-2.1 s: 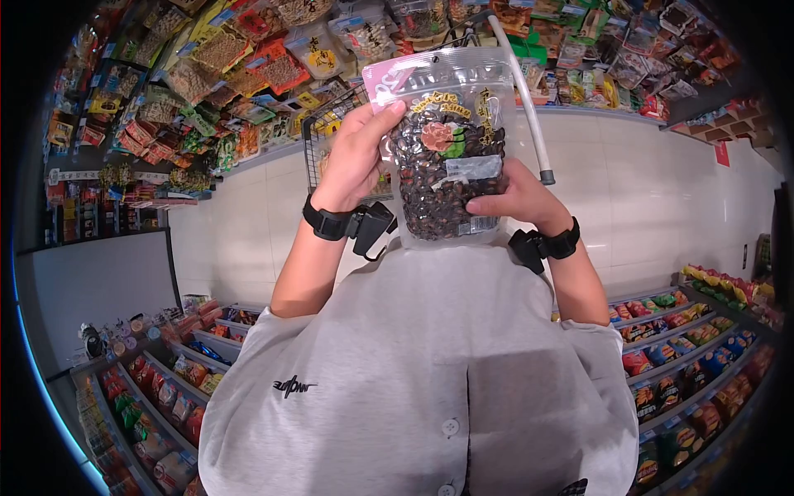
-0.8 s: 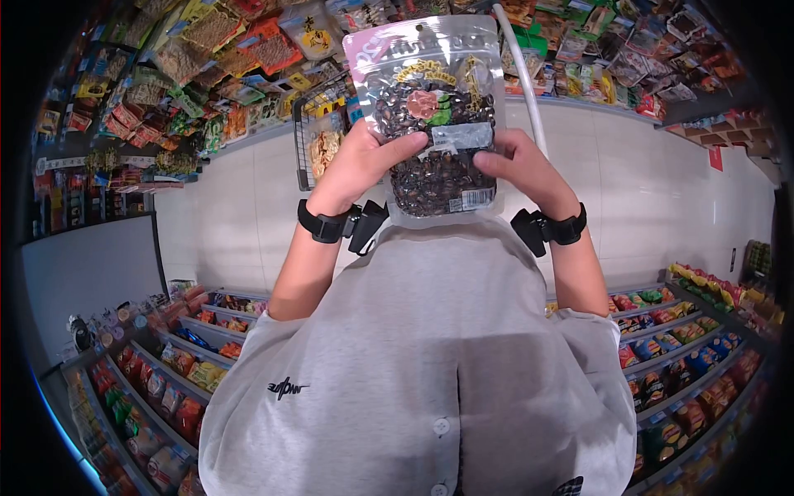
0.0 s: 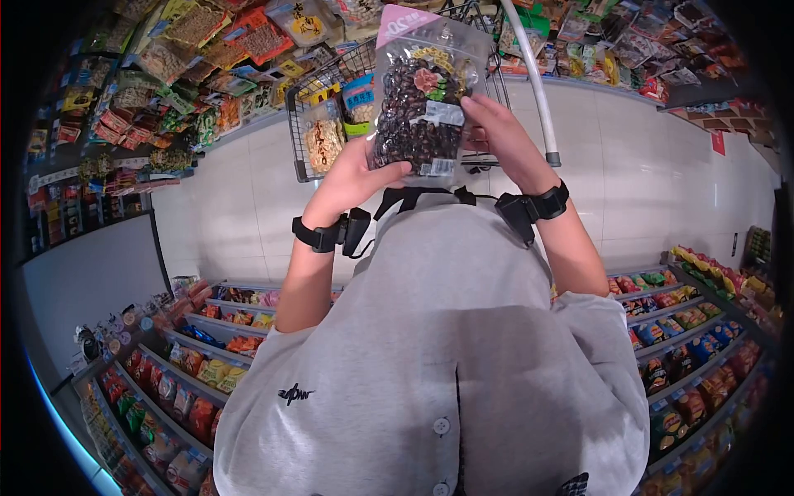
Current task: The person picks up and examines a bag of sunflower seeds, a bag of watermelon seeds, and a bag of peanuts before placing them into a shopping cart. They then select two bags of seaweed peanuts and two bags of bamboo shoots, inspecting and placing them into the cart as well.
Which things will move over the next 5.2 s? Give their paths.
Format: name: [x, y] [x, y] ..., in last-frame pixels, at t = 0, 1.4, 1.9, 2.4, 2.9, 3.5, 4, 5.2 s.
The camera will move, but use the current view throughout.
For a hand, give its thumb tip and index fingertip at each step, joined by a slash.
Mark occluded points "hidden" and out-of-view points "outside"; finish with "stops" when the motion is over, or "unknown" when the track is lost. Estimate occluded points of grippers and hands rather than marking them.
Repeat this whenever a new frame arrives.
bag of black watermelon seeds: [422, 99] [431, 139] stops
clear bag of striped sunflower seeds: hidden hidden hidden hidden hidden hidden outside [476, 118]
left hand: [409, 168]/[410, 147] [410, 129]/[412, 134] [219, 89]/[230, 88] unknown
right hand: [465, 104]/[454, 100] [426, 131]/[428, 134] [504, 36]/[502, 44] unknown

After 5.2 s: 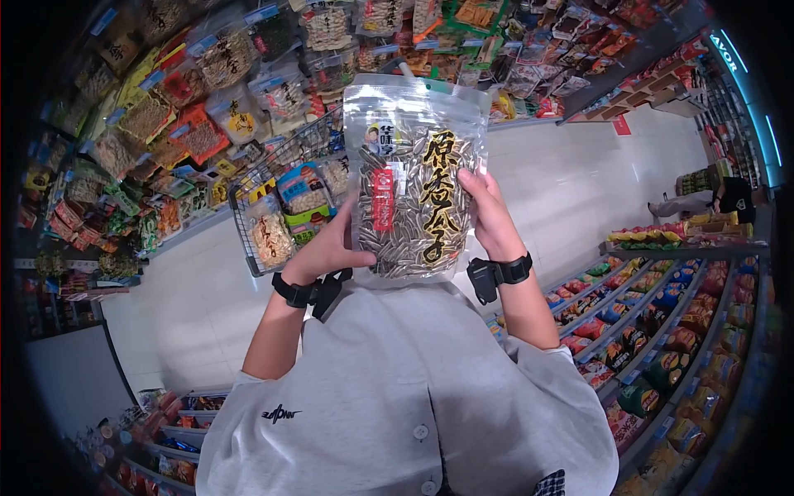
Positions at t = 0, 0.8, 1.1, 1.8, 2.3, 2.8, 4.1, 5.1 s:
clear bag of striped sunflower seeds: [416, 184] [293, 213] [275, 223] [238, 226] [233, 248] [222, 227] [197, 228] [214, 236]
clear bag of striped sunflower seeds: hidden hidden [302, 223] [289, 243] [261, 252] [325, 230] [303, 231] [335, 227]
left hand: [375, 256]/[363, 189] [264, 269]/[260, 207] [254, 291]/[241, 224] [214, 264]/[238, 238] [221, 266]/[257, 247] [204, 256]/[210, 228] [190, 260]/[182, 235] [194, 248]/[209, 241]
right hand: [459, 174]/[452, 159] [329, 226]/[354, 204] [340, 219]/[335, 204] [297, 230]/[288, 222] [277, 249]/[291, 220] [318, 233]/[290, 229] [279, 234]/[263, 228] [315, 233]/[302, 229]

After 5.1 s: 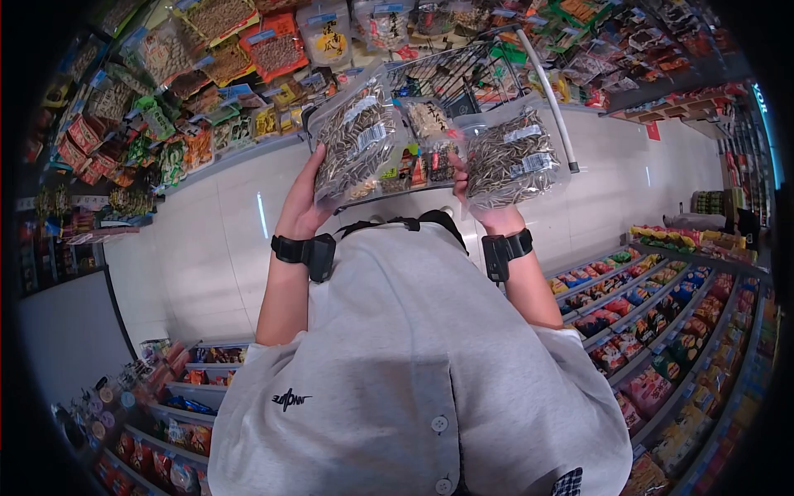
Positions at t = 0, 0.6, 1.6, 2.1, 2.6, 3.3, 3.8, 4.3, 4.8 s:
clear bag of striped sunflower seeds: [356, 136] [374, 124] [533, 95] [571, 111] [553, 116] [565, 99] [564, 103] [559, 109] [535, 112]
clear bag of striped sunflower seeds: [509, 155] [519, 146] [573, 109] hidden hidden hidden hidden hidden hidden
left hand: [321, 147]/[341, 143] [351, 149]/[352, 133] [509, 109]/[521, 115] [552, 138]/[518, 83] [544, 154]/[505, 110] [555, 135]/[507, 98] [538, 157]/[499, 108] [539, 155]/[507, 103] [507, 143]/[489, 129]
right hand: [483, 157]/[466, 150] [489, 150]/[468, 142] [571, 112]/[556, 105] [605, 115]/[583, 107] [583, 113]/[561, 105] [592, 87]/[574, 85] [612, 85]/[606, 68] [585, 92]/[572, 75] [555, 88]/[549, 84]

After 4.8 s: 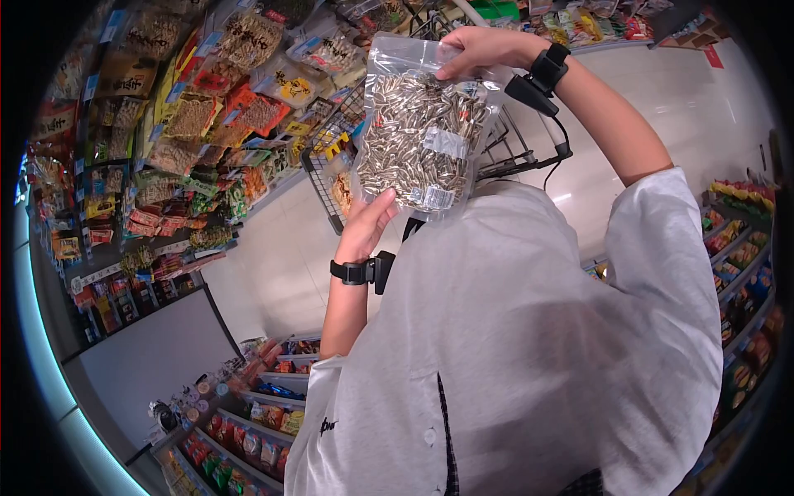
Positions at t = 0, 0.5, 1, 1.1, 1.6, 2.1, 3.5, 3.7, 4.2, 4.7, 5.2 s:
clear bag of striped sunflower seeds: [422, 130] [373, 123] [318, 117] [347, 128] [395, 141] [386, 142] [377, 136] [387, 137] stops
left hand: [385, 191]/[384, 168] [341, 186]/[328, 162] [322, 182]/[290, 141] [348, 185]/[347, 133] [333, 181]/[324, 162] [363, 155]/[354, 157] [389, 169]/[376, 152] [391, 167]/[378, 154] [372, 203]/[365, 201] [301, 152]/[300, 144] [232, 67]/[235, 55]
right hand: [442, 80]/[442, 73] [402, 69]/[384, 49] [354, 91]/[337, 120] [368, 93]/[347, 124] [424, 147]/[410, 135] [386, 137]/[398, 137] [383, 144]/[381, 128] [384, 144]/[380, 129] [548, 119]/[554, 100] [550, 135]/[559, 140] [578, 78]/[581, 81]

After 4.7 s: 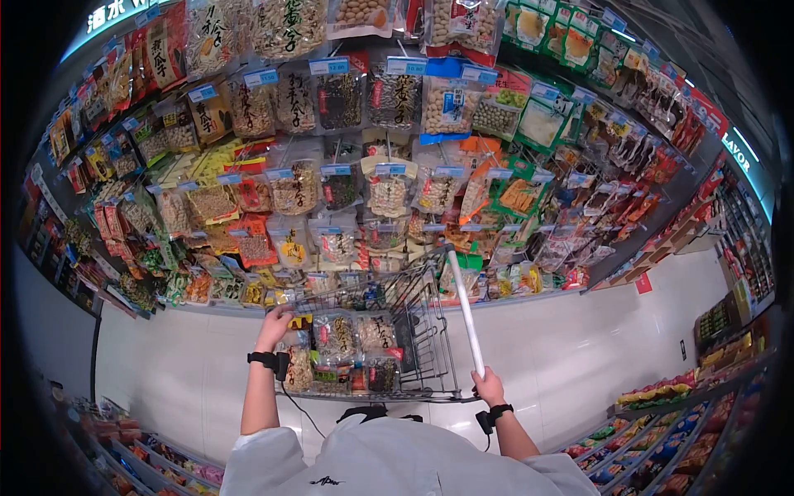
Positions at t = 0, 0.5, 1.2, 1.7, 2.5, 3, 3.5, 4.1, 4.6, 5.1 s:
blue bag of peanuts: [448, 104] [448, 104] [452, 99] [476, 116] [363, 323] [359, 321] [359, 339] [339, 317] [353, 313] [339, 323]
left hand: [290, 315]/[290, 307] [298, 225]/[303, 215] [433, 114]/[421, 105] [460, 122]/[453, 121] [342, 365]/[344, 339] [332, 371]/[339, 353] [331, 384]/[335, 362] [318, 374]/[318, 336] [307, 349]/[305, 324] [319, 355]/[324, 346]
right hand: [473, 373]/[478, 376] [506, 337]/[508, 338] [472, 116]/[482, 104] [499, 122]/[488, 123] [390, 316]/[380, 315] [385, 346]/[383, 339] [382, 347]/[386, 339] [333, 350]/[343, 321] [372, 351]/[368, 338] [371, 345]/[367, 342]

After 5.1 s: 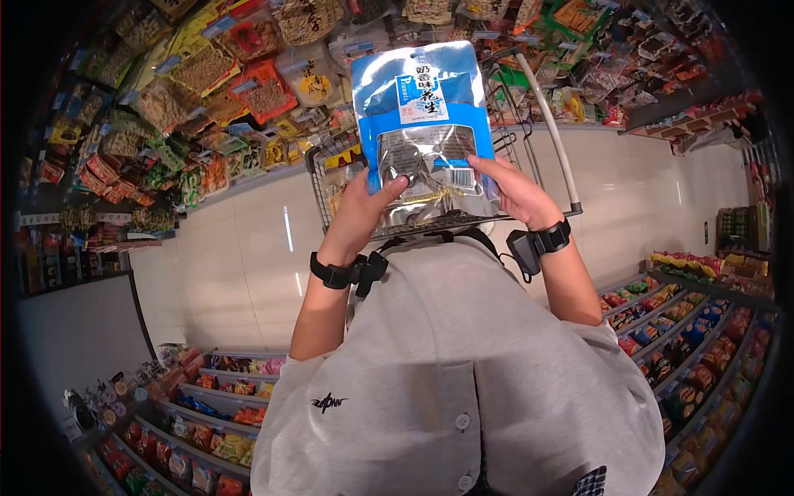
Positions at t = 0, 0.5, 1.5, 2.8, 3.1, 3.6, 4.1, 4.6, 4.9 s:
blue bag of peanuts: [424, 134] [383, 126] [402, 158] [363, 101] [420, 136] [407, 165] [403, 204] stops
left hand: [404, 182]/[404, 170] [376, 192]/[373, 177] [360, 202]/[365, 191] [353, 172]/[350, 150] [432, 188]/[432, 155] [383, 180]/[378, 173] [383, 200]/[378, 200] [366, 209]/[366, 205] [323, 231]/[317, 232]
right hand: [473, 158]/[460, 157] [451, 182]/[438, 177] [449, 185]/[439, 166] [435, 153]/[427, 118] [434, 145]/[428, 143] [432, 175]/[432, 167] [419, 210]/[424, 213] [473, 176]/[473, 170] [554, 184]/[555, 169]

